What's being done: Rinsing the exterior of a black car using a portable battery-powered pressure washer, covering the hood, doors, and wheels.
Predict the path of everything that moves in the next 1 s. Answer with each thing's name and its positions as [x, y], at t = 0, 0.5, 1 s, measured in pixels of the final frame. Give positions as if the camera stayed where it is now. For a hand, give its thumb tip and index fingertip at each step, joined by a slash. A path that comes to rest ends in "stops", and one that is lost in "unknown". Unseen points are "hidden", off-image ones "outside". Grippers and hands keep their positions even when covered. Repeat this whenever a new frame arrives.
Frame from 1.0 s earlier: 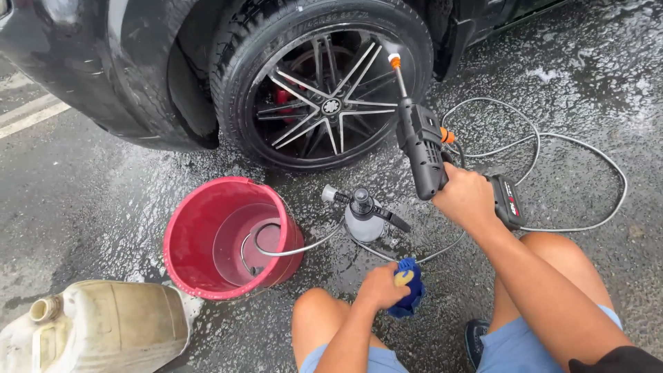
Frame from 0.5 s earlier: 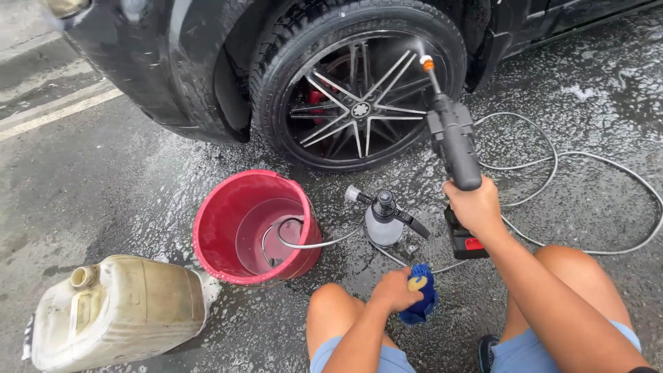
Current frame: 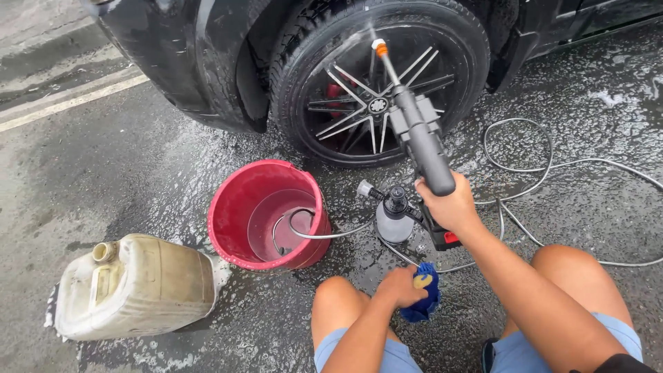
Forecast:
black cordless pressure washer gun: [422, 143] [381, 144] [348, 164]
right hand: [417, 183]/[423, 187] [385, 185]/[394, 188] [362, 197]/[370, 200]

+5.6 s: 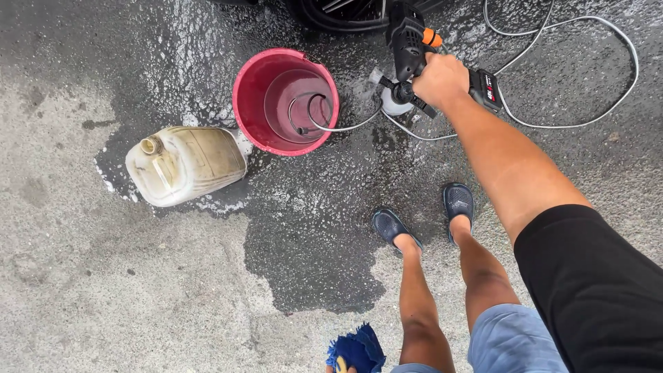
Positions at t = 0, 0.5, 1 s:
black cordless pressure washer gun: [411, 52] [410, 54] [431, 46]
right hand: [428, 82]/[425, 76] [427, 83]/[428, 79] [436, 82]/[441, 75]

